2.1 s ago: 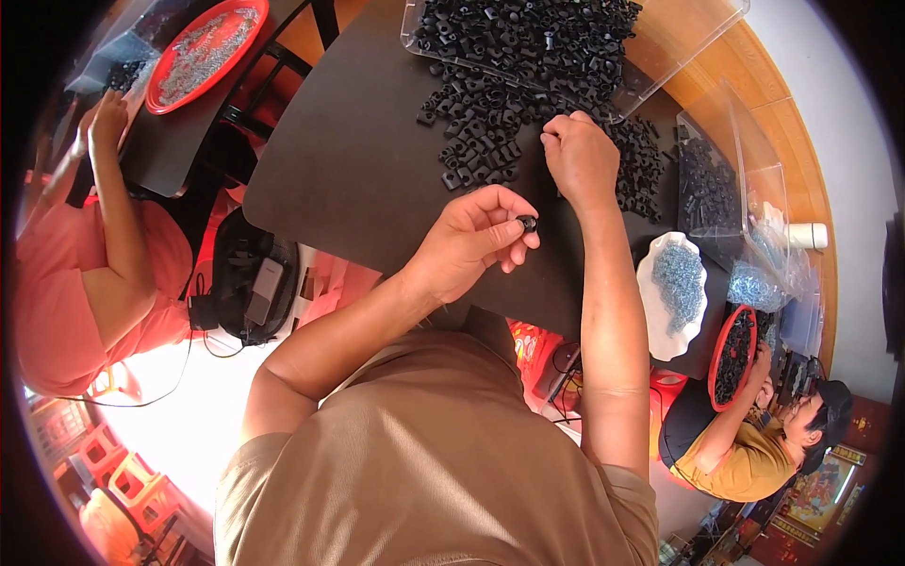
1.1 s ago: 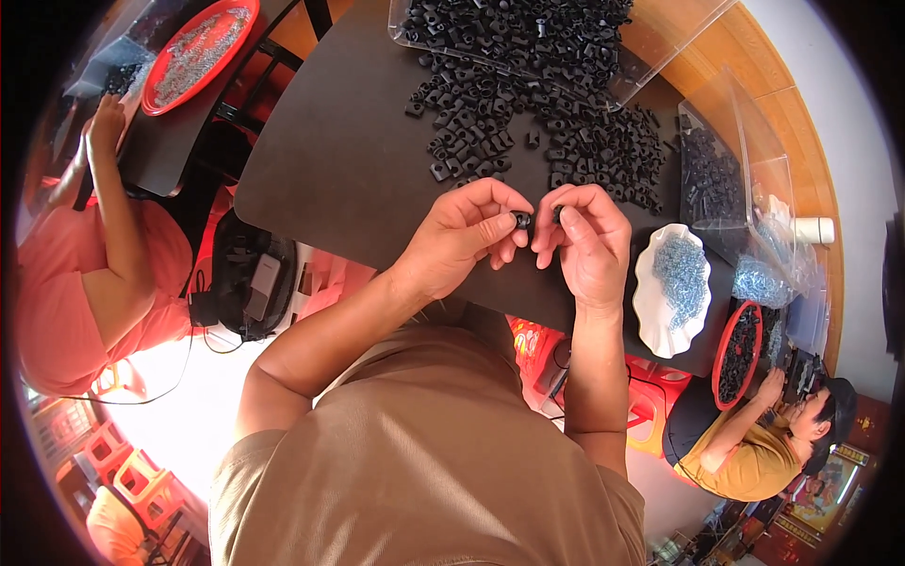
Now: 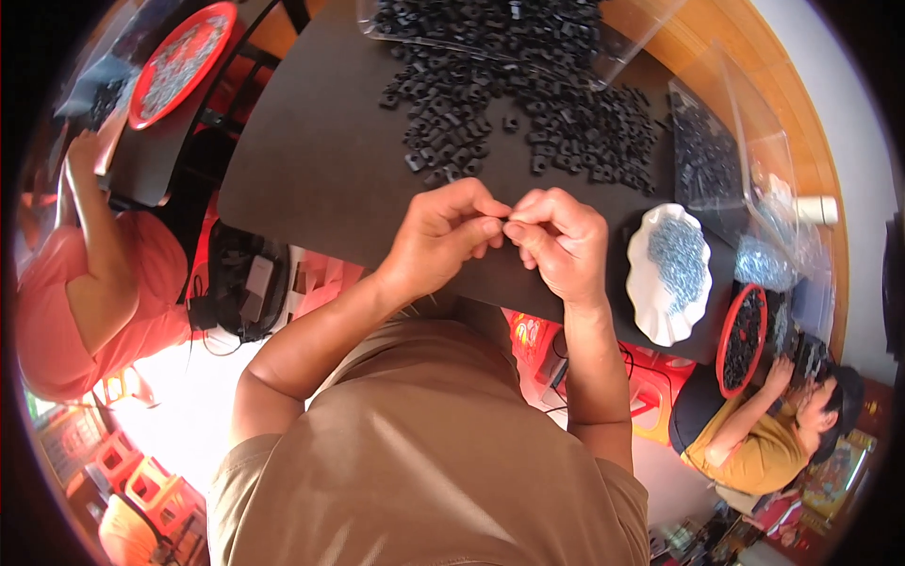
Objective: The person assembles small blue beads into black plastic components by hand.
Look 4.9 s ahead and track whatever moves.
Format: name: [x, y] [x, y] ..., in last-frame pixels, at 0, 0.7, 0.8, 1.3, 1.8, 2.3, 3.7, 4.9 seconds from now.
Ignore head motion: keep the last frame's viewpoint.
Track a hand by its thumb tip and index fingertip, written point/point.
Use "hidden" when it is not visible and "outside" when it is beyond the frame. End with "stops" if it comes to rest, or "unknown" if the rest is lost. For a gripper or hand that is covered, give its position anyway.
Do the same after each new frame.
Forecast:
small blue spring-like bead: hidden hidden hidden hidden [671, 306] [630, 267] hidden hidden
black plastic housing: hidden hidden hidden hidden hidden [551, 159] [506, 219] [502, 213]
left hand: [496, 222]/[502, 220] [499, 240]/[509, 232] [497, 238]/[508, 232] [508, 231]/[517, 223] [492, 122]/[508, 118] [540, 154]/[547, 152] [498, 219]/[501, 222] [492, 207]/[503, 208]
right hand: [506, 225]/[517, 229] [750, 247]/[755, 235] [690, 291]/[694, 286] [664, 298]/[670, 297] [669, 309]/[674, 309] [634, 277]/[637, 268] [508, 96]/[510, 89] [540, 209]/[540, 205]

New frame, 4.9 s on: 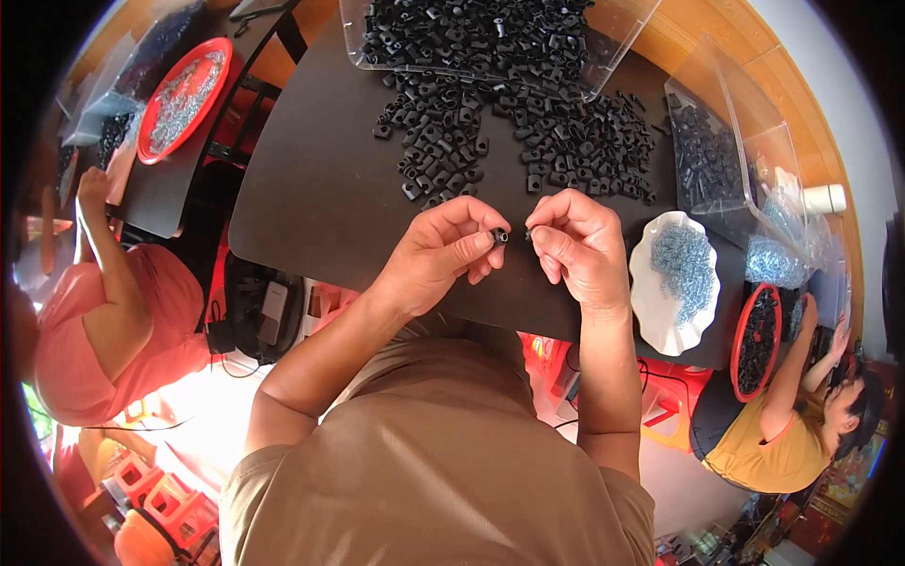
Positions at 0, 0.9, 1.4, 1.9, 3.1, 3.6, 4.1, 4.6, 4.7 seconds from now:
black plastic insert: [529, 235] [511, 249] hidden hidden hidden hidden hidden hidden hidden
black plastic housing: hidden hidden hidden hidden [544, 240] [514, 251] [490, 222] [495, 231] [496, 231]
small blue spring-like bead: hidden hidden hidden hidden [625, 275] [523, 250] hidden hidden hidden
left hand: [489, 231]/[500, 231] [489, 241]/[497, 239] [496, 247]/[505, 245] [519, 253]/[525, 239] [535, 246]/[540, 237] [508, 254]/[519, 248] [485, 227]/[492, 224] [491, 234]/[498, 233] [492, 235]/[499, 234]
right hand: [537, 230]/[537, 226] [516, 251]/[528, 253] [505, 259]/[518, 261] [770, 200]/[778, 190] [628, 286]/[635, 283] [525, 250]/[532, 253] [516, 101]/[523, 96] [505, 73]/[519, 44] [509, 85]/[525, 66]

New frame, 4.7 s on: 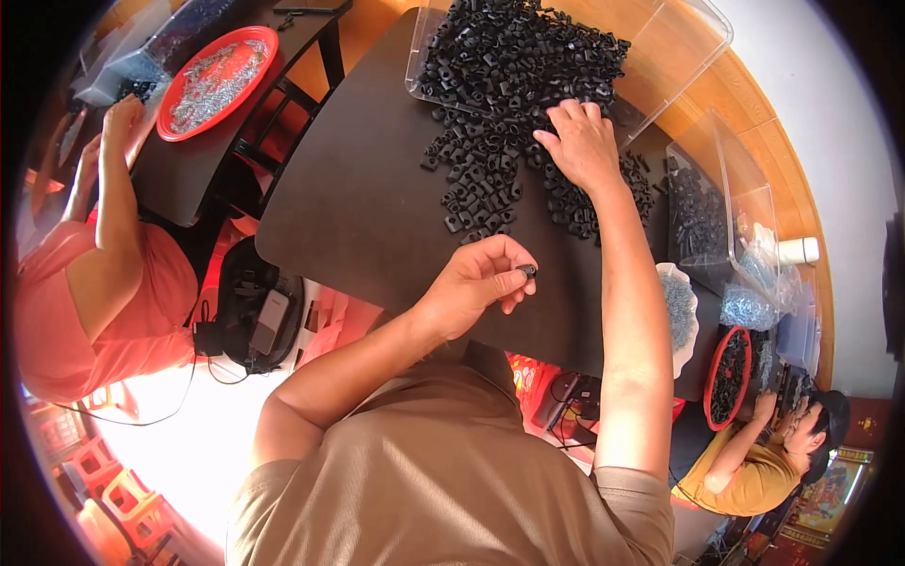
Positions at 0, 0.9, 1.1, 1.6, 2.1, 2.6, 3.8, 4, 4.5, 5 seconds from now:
left hand: [525, 273]/[530, 273] [522, 272]/[524, 270] [521, 272]/[523, 272] [521, 275]/[524, 275] [519, 274]/[523, 274] [520, 271]/[523, 269] [520, 267]/[523, 263] [523, 272]/[523, 269] [522, 277]/[527, 265] [543, 259]/[556, 241]
right hand: [540, 136]/[554, 120] [559, 159]/[569, 128] [535, 164]/[548, 132] [592, 181]/[586, 162] [581, 169]/[568, 150] [545, 195]/[550, 189] [547, 271]/[550, 273] [539, 276]/[550, 281] [556, 280]/[561, 284] [755, 272]/[759, 269]

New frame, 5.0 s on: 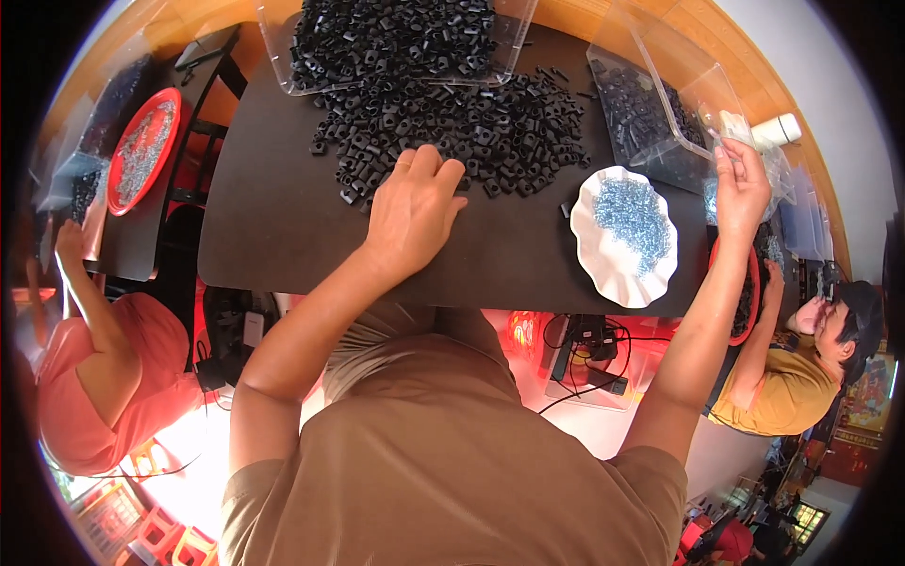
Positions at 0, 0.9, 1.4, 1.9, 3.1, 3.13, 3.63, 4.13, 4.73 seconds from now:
black plastic housing: hidden [451, 199] [448, 208] [461, 217] [434, 217] [434, 216] [425, 214] [423, 212] [436, 225]
small blue spring-like bead: hidden hidden [628, 230] [494, 217] hidden hidden hidden hidden hidden
black plastic insert: hidden hidden hidden hidden hidden hidden hidden [473, 205] [447, 223]
left hand: [453, 202]/[456, 178] [443, 202]/[439, 198] [438, 211]/[449, 203] [449, 217]/[461, 213] [421, 215]/[434, 212] [421, 214]/[434, 212] [413, 214]/[427, 211] [409, 213]/[422, 209] [424, 221]/[436, 219]
right hand: [717, 148]/[720, 143] [621, 253]/[625, 252] [631, 231]/[634, 225] [509, 226]/[506, 217] [443, 133]/[449, 129] [443, 132]/[449, 128] [471, 178]/[462, 170] [473, 210]/[474, 205] [458, 208]/[462, 219]

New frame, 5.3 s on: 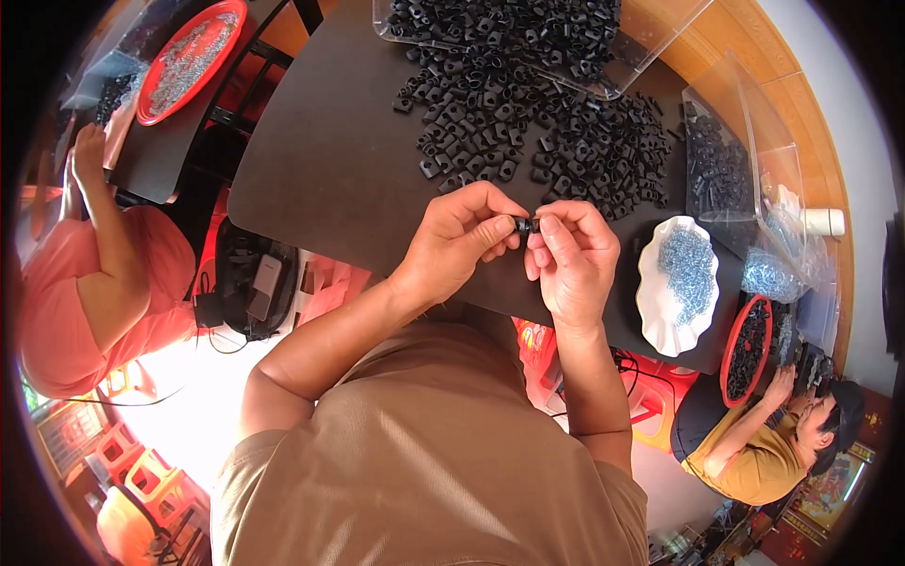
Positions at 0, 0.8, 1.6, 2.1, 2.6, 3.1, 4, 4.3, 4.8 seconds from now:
black plastic housing: hidden hidden hidden [551, 217] [551, 230] [555, 241] [550, 241] [561, 240] hidden
left hand: [510, 219]/[519, 218] [517, 231]/[524, 230] [522, 172]/[531, 165] [549, 227]/[552, 224] [544, 235]/[553, 234] [551, 246]/[568, 239] [545, 246]/[561, 242] [566, 248]/[576, 242] [682, 307]/[673, 293]
right hand: [547, 221]/[546, 219] [529, 233]/[537, 242] [732, 256]/[735, 250] [657, 302]/[660, 295] [669, 279]/[674, 275] [680, 299]/[688, 296] [682, 303]/[686, 299] [693, 301]/[692, 296] [691, 305]/[694, 298]

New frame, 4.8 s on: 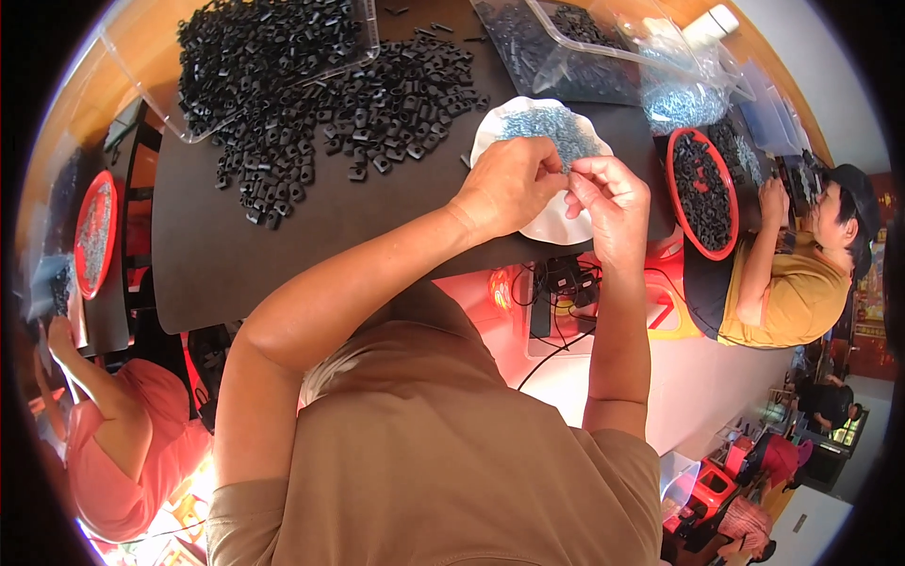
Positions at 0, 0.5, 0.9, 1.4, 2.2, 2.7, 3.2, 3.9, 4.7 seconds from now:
clump of blue spring-like beads: [567, 173] [576, 186] [579, 188] [574, 176] [580, 180] [578, 172] [576, 180] [570, 178] [566, 171]
left hand: [561, 186]/[548, 178] [565, 179]/[561, 183] [569, 180]/[561, 174] [566, 168]/[554, 173] [571, 175]/[569, 174] [574, 173]/[567, 164] [576, 178]/[567, 169] [561, 187]/[563, 176] [555, 158]/[549, 174]
right hand: [574, 177]/[573, 169] [581, 182]/[590, 180] [587, 171]/[587, 180] [581, 173]/[583, 168] [588, 166]/[595, 157] [588, 161]/[588, 152] [581, 167]/[581, 173] stops

